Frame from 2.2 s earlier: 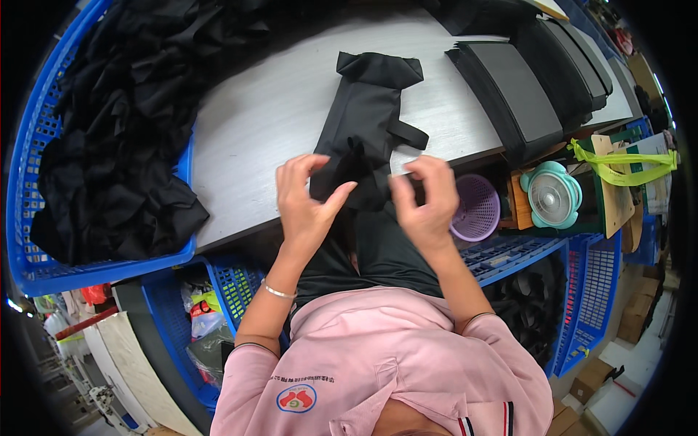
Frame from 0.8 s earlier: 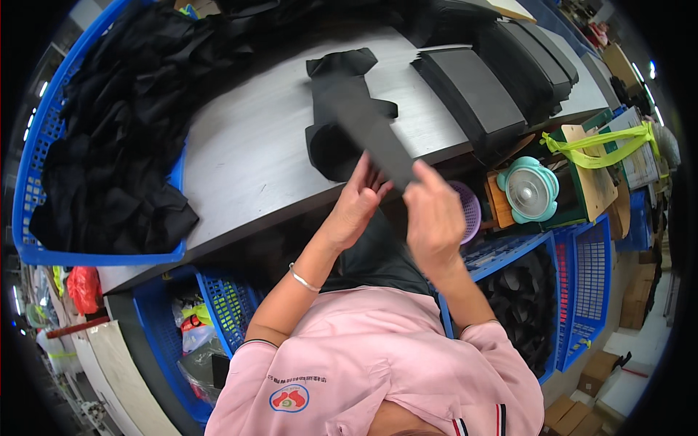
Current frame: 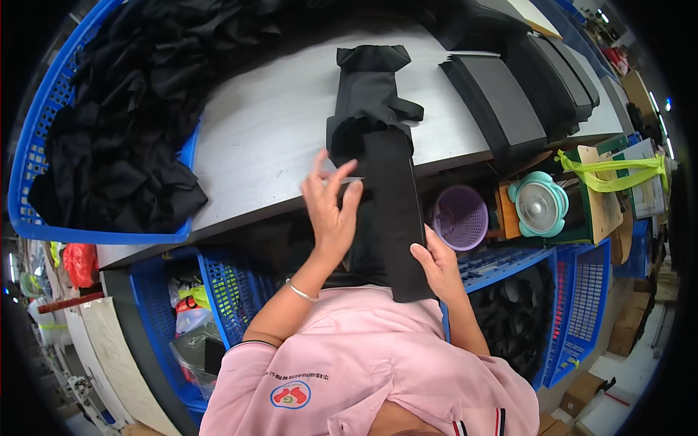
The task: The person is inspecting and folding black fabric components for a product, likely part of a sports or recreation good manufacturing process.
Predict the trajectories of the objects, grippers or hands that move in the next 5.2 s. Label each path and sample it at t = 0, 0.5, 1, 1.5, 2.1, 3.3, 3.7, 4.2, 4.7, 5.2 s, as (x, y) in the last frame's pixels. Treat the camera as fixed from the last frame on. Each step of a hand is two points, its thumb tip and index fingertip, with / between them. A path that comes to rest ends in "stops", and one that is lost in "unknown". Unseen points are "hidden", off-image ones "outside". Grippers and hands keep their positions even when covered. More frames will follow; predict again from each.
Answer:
black fabric sleeve with loop: (369, 100) (392, 104) (420, 131) (427, 138) (418, 147) (397, 119) (396, 131) (395, 131) (372, 174) (387, 204)
flat dark grey insert panel: (395, 216) (402, 212) (408, 211) (417, 223) hidden hidden hidden hidden hidden (396, 161)
left hand: (360, 185)/(350, 165) (388, 173)/(408, 163) (371, 218)/(369, 162) (386, 206)/(405, 174) (385, 222)/(408, 191) (353, 194)/(361, 186) (363, 199)/(371, 206) (380, 205)/(388, 203) (343, 193)/(357, 184) (356, 207)/(365, 198)
right hand: (413, 243)/(416, 216) (407, 201)/(408, 181) (433, 157)/(422, 143) (447, 173)/(432, 153) (438, 170)/(428, 155) (377, 185)/(375, 169) (379, 192)/(382, 167) (373, 206)/(375, 200) (369, 250)/(374, 242) (412, 207)/(413, 205)

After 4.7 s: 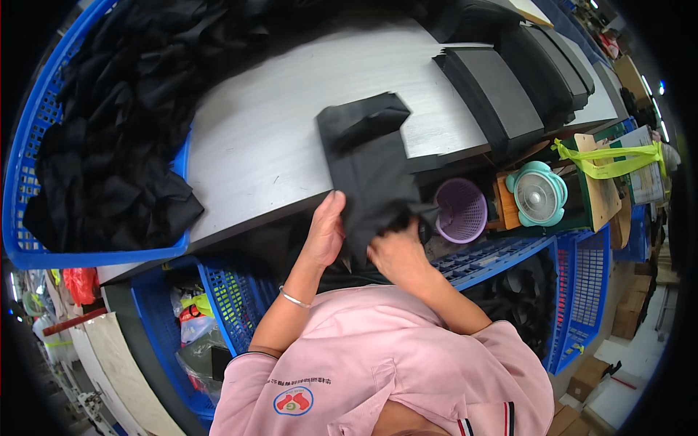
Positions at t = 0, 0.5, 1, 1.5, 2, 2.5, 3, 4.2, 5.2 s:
black fabric sleeve with loop: (371, 174) (387, 204) (380, 213) (378, 211) (377, 215) (376, 192) (374, 177) (363, 187) (365, 168)
flat dark grey insert panel: hidden (393, 160) (384, 172) (377, 163) (377, 166) (374, 137) hidden hidden hidden
left hand: (341, 195)/(355, 185) (356, 209)/(364, 198) (367, 212)/(366, 207) (360, 210)/(359, 203) (364, 212)/(364, 204) (351, 183)/(351, 170) (366, 172)/(369, 142) (371, 184)/(378, 160) (373, 176)/(382, 129)
right hand: (370, 250)/(375, 242) (412, 205)/(413, 203) (402, 201)/(407, 208) (400, 213)/(393, 207) (402, 210)/(398, 201) (409, 176)/(408, 178) (393, 185)/(403, 190) (382, 186)/(379, 173) (390, 203)/(400, 178)

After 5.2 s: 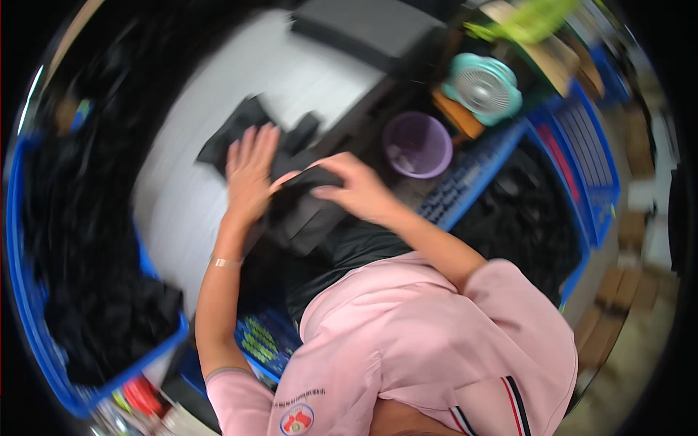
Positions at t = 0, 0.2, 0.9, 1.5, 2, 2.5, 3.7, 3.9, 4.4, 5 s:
black fabric sleeve with loop: (278, 177) (266, 176) (363, 153) (594, 241) hidden hidden hidden hidden hidden hidden
black fabric sleeve with loop: hidden hidden hidden hidden hidden hidden (203, 181) (222, 178) (217, 193) (253, 192)
crumpled black fabric piece: hidden hidden hidden hidden hidden hidden (166, 200) (142, 223) (147, 234) (147, 234)
left hand: (294, 175)/(274, 130) (273, 163)/(256, 126) (346, 196)/(326, 152) (279, 186)/(268, 168) (235, 195)/(226, 187) (135, 239)/(118, 246) (200, 201)/(200, 200) (162, 228)/(146, 229) (242, 208)/(239, 185) (341, 213)/(346, 193)
right hand: (318, 194)/(313, 165) (330, 182)/(331, 173) (400, 190)/(397, 177) (584, 260)/(575, 253) (550, 348)/(561, 351) (444, 369)/(448, 391) (247, 170)/(233, 158) (280, 135)/(252, 127) (300, 180)/(283, 177) (307, 213)/(292, 203)

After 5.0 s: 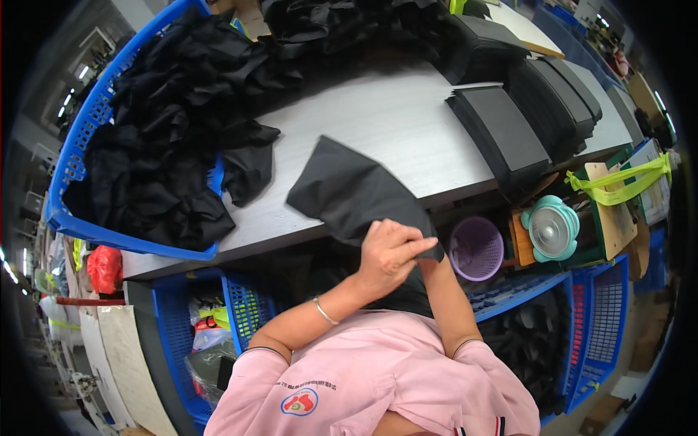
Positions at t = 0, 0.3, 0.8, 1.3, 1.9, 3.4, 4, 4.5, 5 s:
black fabric sleeve with loop: (360, 198) (415, 217) (418, 198) (405, 173) (340, 195) (373, 234) (327, 235) (349, 227) (351, 229)
left hand: (416, 256)/(433, 242) (436, 295)/(440, 253) (441, 287)/(433, 231) (389, 223)/(391, 218) (313, 124)/(319, 131) (362, 208)/(369, 191) (363, 202)/(351, 163) (363, 234)/(369, 214) (348, 233)/(350, 216)
right hand: (383, 242)/(376, 228) (393, 213)/(391, 193) (391, 182)/(389, 159) (377, 147)/(374, 136) (370, 265)/(362, 255) (348, 273)/(345, 268) (373, 226)/(376, 222) (429, 153)/(413, 154) (397, 207)/(394, 199)

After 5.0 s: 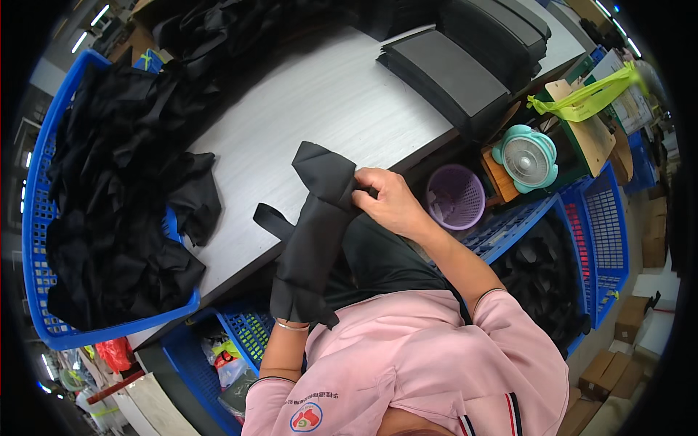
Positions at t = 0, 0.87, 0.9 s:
black fabric sleeve with loop: (316, 232) (322, 141) (322, 141)
left hand: (315, 237)/(313, 215) (306, 217)/(294, 204) (299, 214)/(282, 203)
right hand: (356, 196)/(350, 187) (383, 105)/(378, 107) (389, 119)/(381, 124)

